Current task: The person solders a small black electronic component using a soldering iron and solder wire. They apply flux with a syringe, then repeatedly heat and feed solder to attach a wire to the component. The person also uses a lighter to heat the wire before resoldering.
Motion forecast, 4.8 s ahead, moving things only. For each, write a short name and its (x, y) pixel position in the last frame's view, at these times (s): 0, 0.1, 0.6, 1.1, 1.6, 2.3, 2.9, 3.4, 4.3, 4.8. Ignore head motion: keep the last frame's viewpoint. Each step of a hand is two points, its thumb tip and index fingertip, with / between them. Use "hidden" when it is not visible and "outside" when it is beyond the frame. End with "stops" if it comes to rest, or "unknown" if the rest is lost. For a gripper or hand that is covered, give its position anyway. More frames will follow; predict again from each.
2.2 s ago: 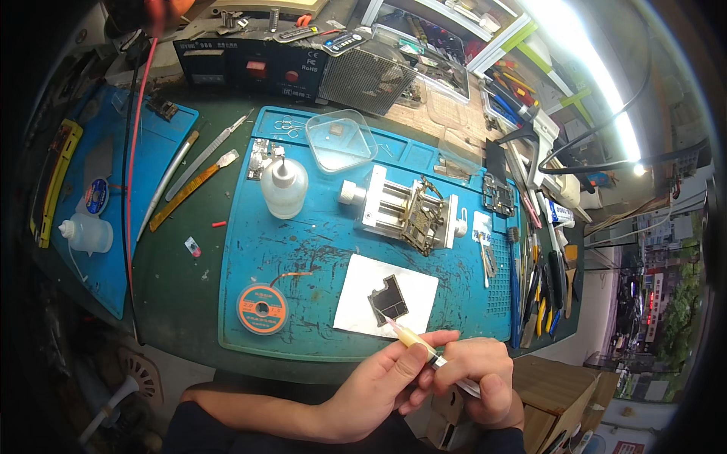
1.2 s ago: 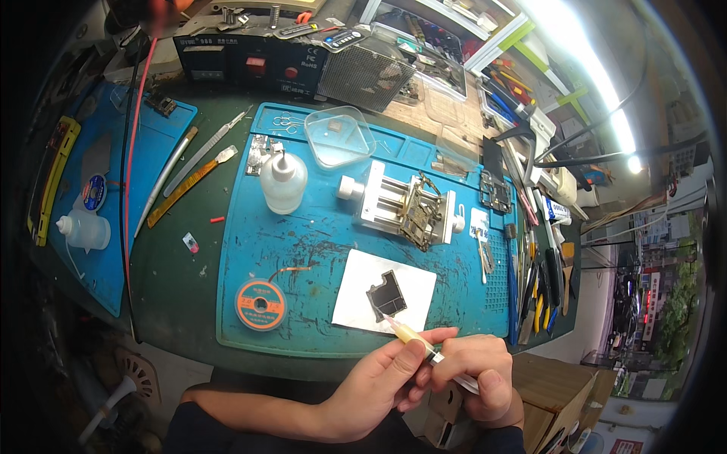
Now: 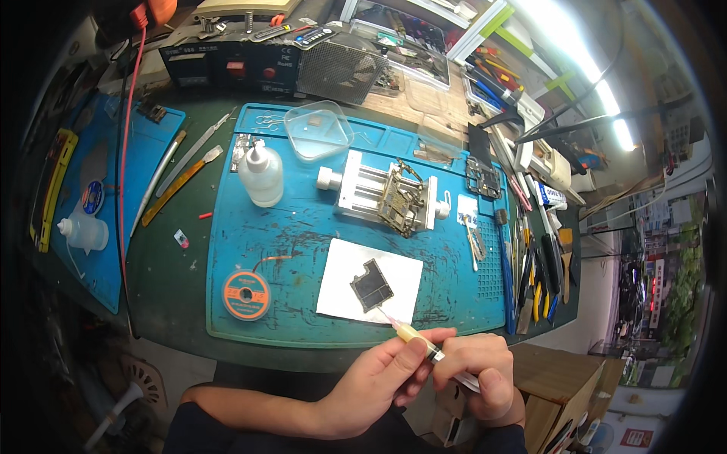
flux syringe with yellow paste: (423, 345) (423, 344) (431, 339) (430, 337) (433, 335) (430, 326) (425, 322) (416, 330) (398, 327) (402, 321)
right hand: (497, 370)/(438, 386) (497, 369)/(439, 384) (502, 365)/(445, 379) (501, 364)/(440, 379) (502, 361)/(442, 375) (502, 352)/(440, 368) (493, 348)/(433, 363) (487, 358)/(427, 375) (456, 361)/(410, 367) (459, 351)/(413, 360)

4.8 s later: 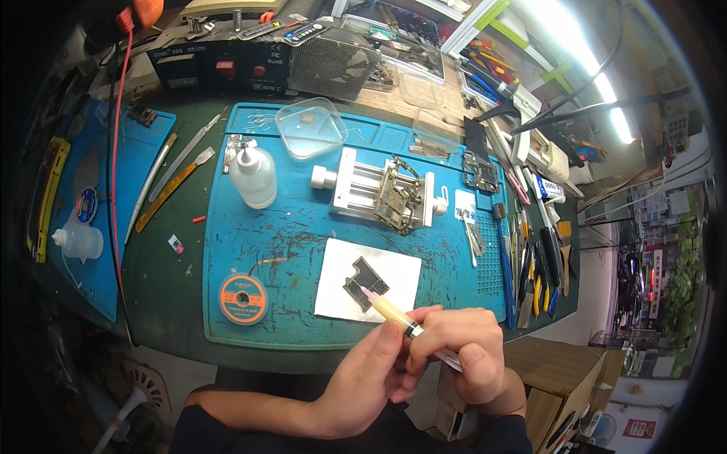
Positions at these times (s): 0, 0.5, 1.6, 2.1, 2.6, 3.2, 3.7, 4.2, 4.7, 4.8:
flux syringe with yellow paste: (402, 320) (407, 312) (409, 302) (417, 309) (423, 318) (427, 324) (454, 331) (427, 327) stops
left hand: (387, 315)/(432, 312) (392, 310)/(436, 307) (398, 314)/(438, 311) (408, 323)/(440, 307) (414, 330)/(441, 312) (416, 334)/(444, 317) (403, 391)/(422, 363) (322, 391)/(337, 392) (320, 384)/(328, 385) (321, 384)/(327, 384)
right hand: (461, 350)/(414, 359) (475, 339)/(419, 355) (476, 327)/(423, 344) (482, 337)/(428, 352) (490, 346)/(433, 360) (490, 353)/(435, 362) (466, 364)/(456, 322) (433, 343)/(438, 320) (435, 339)/(433, 322) (438, 338)/(435, 322)

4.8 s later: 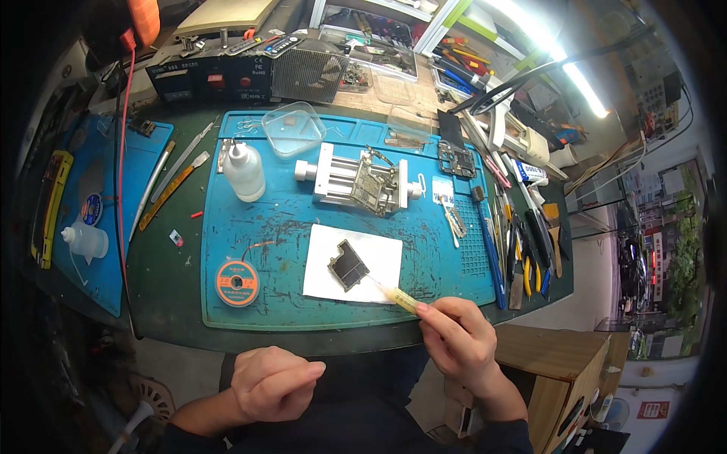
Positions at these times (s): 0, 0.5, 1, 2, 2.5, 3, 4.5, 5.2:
flux syringe with yellow paste: (411, 304) (413, 302) (462, 163) (438, 158) stops
orange spool of copper solder wick: (237, 283) (237, 283) (237, 283) (254, 295) (260, 284) (278, 298) (297, 298) (299, 297)
blue and yellow soldering iron: hidden hidden hidden hidden (657, 59) hidden (434, 282) (406, 275)
left hand: (315, 368)/(318, 365) (315, 369)/(314, 362) (257, 303)/(227, 256) (280, 290)/(275, 285) (285, 278)/(279, 275) (301, 288)/(299, 282) (313, 293)/(313, 287) (314, 292)/(311, 287)
right hand: (428, 321)/(421, 302) (432, 320)/(430, 298) (468, 196)/(471, 174) unknown

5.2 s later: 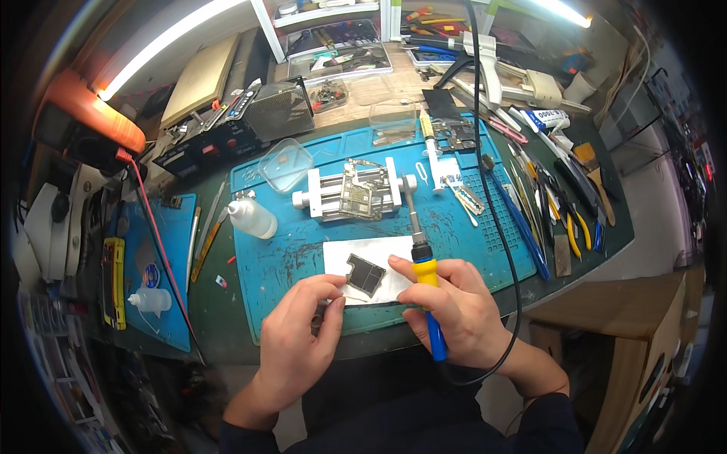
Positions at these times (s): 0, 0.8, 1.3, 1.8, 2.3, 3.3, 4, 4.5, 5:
orange spool of copper solder wick: (323, 309) (372, 316) (385, 333) (363, 293) (368, 295) stops
blue and yellow soldering iron: (425, 268) (445, 287) (420, 299) (475, 294) (468, 309) (469, 327) (462, 331) (457, 337) (456, 335)
left hand: (340, 301)/(334, 298) (366, 318)/(365, 310) (373, 338)/(374, 329) (351, 301)/(351, 296) (354, 303)/(356, 296) stops
right hand: (414, 313)/(404, 292) (403, 330)/(415, 311) (413, 339)/(400, 321) (453, 350)/(463, 287) (462, 370)/(461, 304) (471, 328)/(466, 312) (463, 331)/(459, 316) (459, 339)/(454, 324) (456, 340)/(453, 322)

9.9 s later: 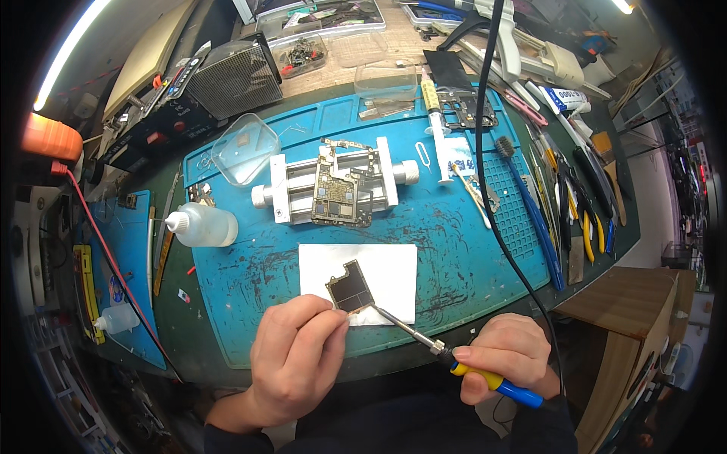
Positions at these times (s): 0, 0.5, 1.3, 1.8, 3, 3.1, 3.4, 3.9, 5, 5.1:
orange spool of copper solder wick: (354, 312) (348, 314) (334, 316) (327, 318) (322, 300) (322, 300) (321, 294) (319, 287) (329, 301) (329, 300)
blue and yellow soldering iron: (459, 367) (454, 369) (442, 370) (435, 372) (429, 360) (429, 360) (427, 356) (424, 348) (438, 359) (438, 359)
left hand: (336, 323)/(337, 313) (333, 322)/(334, 315) (313, 323)/(315, 319) (308, 324)/(309, 320) (311, 311)/(306, 304) (309, 310)/(306, 304) (308, 306)/(305, 300) (308, 300)/(304, 292) (313, 307)/(313, 304) (313, 306)/(311, 303)
right hand: (455, 372)/(454, 352) (451, 374)/(450, 354) (439, 374)/(436, 358) (430, 376)/(429, 358) (428, 363)/(425, 344) (428, 362)/(424, 343) (427, 359)/(423, 340) (423, 351)/(417, 331) (436, 363)/(435, 342) (437, 361)/(434, 341)

